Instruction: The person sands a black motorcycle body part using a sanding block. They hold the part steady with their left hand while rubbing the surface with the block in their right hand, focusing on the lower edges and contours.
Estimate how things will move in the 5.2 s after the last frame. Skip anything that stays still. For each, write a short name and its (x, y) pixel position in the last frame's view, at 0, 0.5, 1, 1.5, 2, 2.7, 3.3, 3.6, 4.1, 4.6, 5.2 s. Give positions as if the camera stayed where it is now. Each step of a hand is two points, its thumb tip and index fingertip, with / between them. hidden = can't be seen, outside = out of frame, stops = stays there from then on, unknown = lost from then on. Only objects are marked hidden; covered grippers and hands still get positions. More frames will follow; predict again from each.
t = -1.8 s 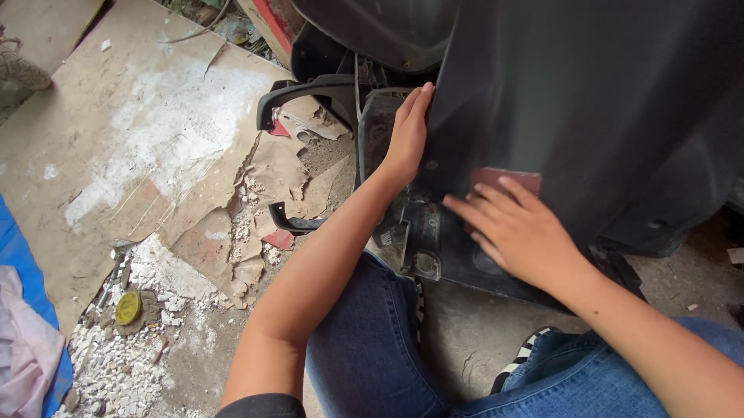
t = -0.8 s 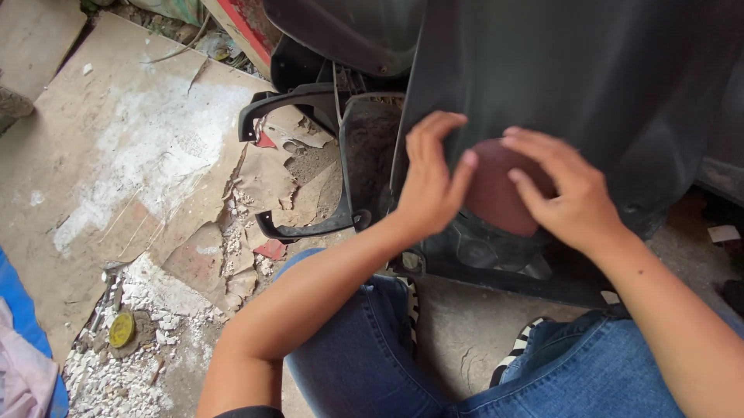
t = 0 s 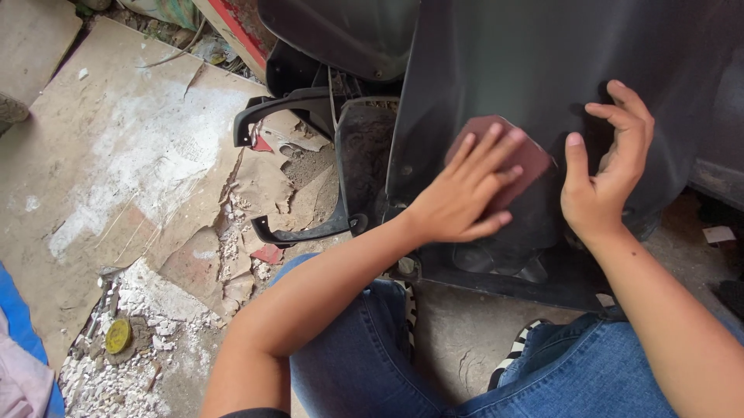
reddish-brown sandpaper piece: (500, 163) (450, 106) (410, 173) (400, 153) (415, 153) (412, 150) (419, 183) (427, 152) (421, 185) (420, 178) (426, 139)
left hand: (512, 215)/(527, 158) (447, 150)/(474, 95) (397, 215)/(432, 173) (396, 190)/(431, 165) (412, 190)/(439, 162) (401, 176)/(427, 152) (406, 201)/(432, 178) (418, 182)/(441, 153) (407, 204)/(435, 182) (406, 199)/(433, 176) (425, 175)/(441, 139)
right hand: (574, 133)/(590, 115) (563, 139)/(583, 119) (554, 145)/(572, 123) (551, 150)/(570, 128) (549, 152)/(582, 125) (548, 159)/(582, 126) (551, 159)/(584, 128) (552, 155)/(587, 127) (553, 158)/(586, 130) (549, 157)/(581, 129) (552, 147)/(620, 99)

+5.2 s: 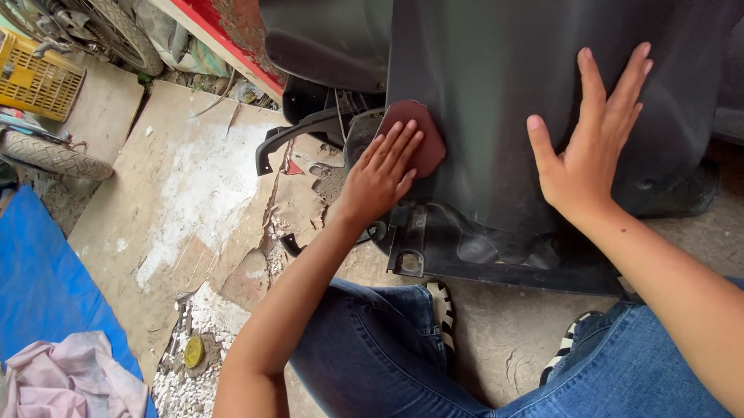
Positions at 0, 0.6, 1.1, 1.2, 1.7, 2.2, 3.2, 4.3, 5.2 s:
reddish-brown sandpaper piece: (410, 139) (421, 176) (420, 174) (410, 153) (418, 176) (413, 175) (415, 183) (415, 151) (414, 171)
left hand: (417, 174)/(424, 137) (414, 197)/(429, 168) (410, 198)/(430, 173) (410, 185)/(426, 154) (413, 201)/(432, 175) (407, 202)/(428, 175) (405, 201)/(427, 176) (415, 187)/(423, 149) (406, 199)/(424, 167)
right hand: (528, 125)/(587, 63) (531, 131)/(604, 71) (532, 133)/(606, 75) (530, 133)/(604, 72) (530, 133)/(604, 71) (529, 136)/(601, 75) stops

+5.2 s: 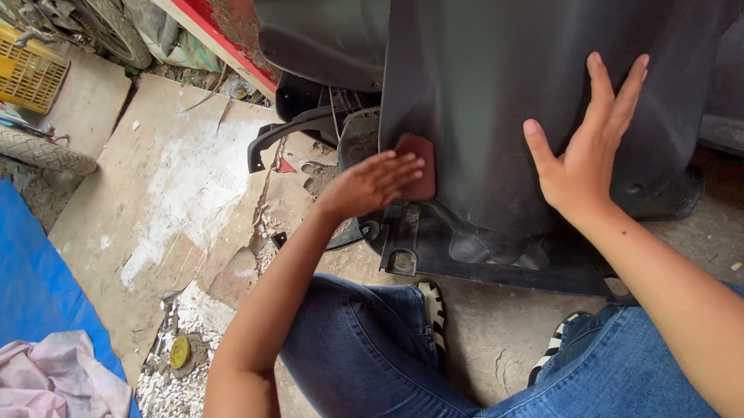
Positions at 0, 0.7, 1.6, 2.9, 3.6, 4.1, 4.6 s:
reddish-brown sandpaper piece: (410, 167) (417, 170) (400, 167) (423, 194) (407, 246) (396, 239) (384, 235)
left hand: (403, 195)/(421, 163) (410, 205)/(428, 169) (408, 198)/(406, 158) (392, 170)/(404, 169) (378, 204)/(366, 215) (378, 153)/(372, 142) (382, 153)/(377, 150)
right hand: (526, 130)/(598, 72) (529, 131)/(601, 69) (522, 137)/(589, 76) (462, 207)/(443, 181) (412, 264)/(400, 235) (393, 268)/(382, 241) (390, 242)/(380, 223)

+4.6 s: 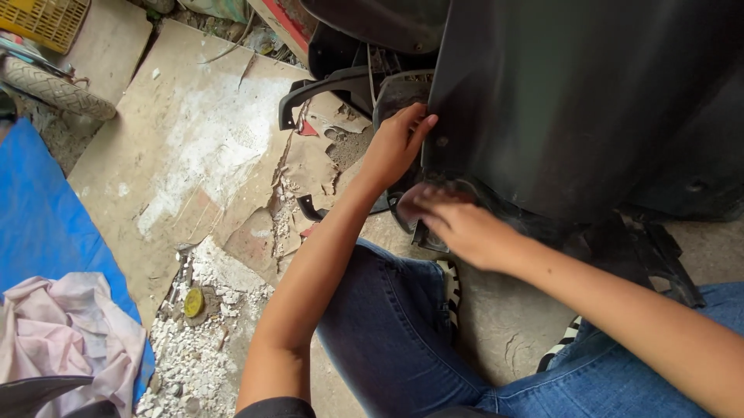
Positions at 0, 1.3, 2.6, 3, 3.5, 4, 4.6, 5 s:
reddish-brown sandpaper piece: (424, 207) (437, 199) (448, 207) (433, 234) (445, 214) (424, 246) (423, 221) (429, 192)
left hand: (434, 118)/(426, 115) (430, 125)/(425, 109) (430, 120)/(426, 105) stops
right hand: (431, 215)/(419, 194) (464, 216)/(428, 187) (469, 226)/(438, 209) (464, 244)/(437, 225) (463, 237)/(440, 219) (462, 262)/(424, 239) (452, 229)/(417, 208) (438, 203)/(418, 192)

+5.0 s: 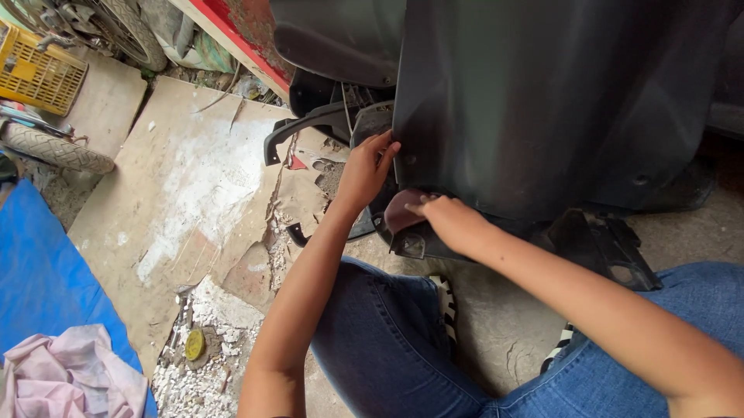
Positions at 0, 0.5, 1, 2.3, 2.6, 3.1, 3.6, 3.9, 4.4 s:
reddish-brown sandpaper piece: (409, 211) (403, 229) (424, 234) (403, 240) (401, 224) (406, 214) (415, 261) (414, 271) (417, 261)
right hand: (419, 221)/(400, 212) (431, 231)/(395, 220) (457, 242)/(426, 225) (438, 253)/(405, 228) (437, 227)/(402, 210) (426, 219)/(402, 206) (458, 274)/(411, 250) (455, 289)/(411, 256) (456, 272)/(423, 243)

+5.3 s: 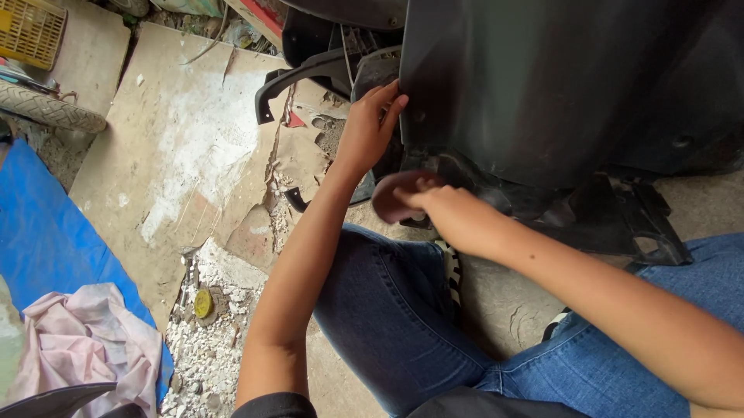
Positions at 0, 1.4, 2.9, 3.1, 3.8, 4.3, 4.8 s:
reddish-brown sandpaper piece: (405, 196) (420, 221) (436, 201) (432, 189) (427, 196) (416, 195) (423, 189)
right hand: (437, 197)/(406, 180) (435, 250)/(418, 214) (441, 220)/(437, 200) (442, 210)/(414, 183) (442, 217)/(403, 197) (435, 205)/(396, 189) (436, 209)/(402, 198)

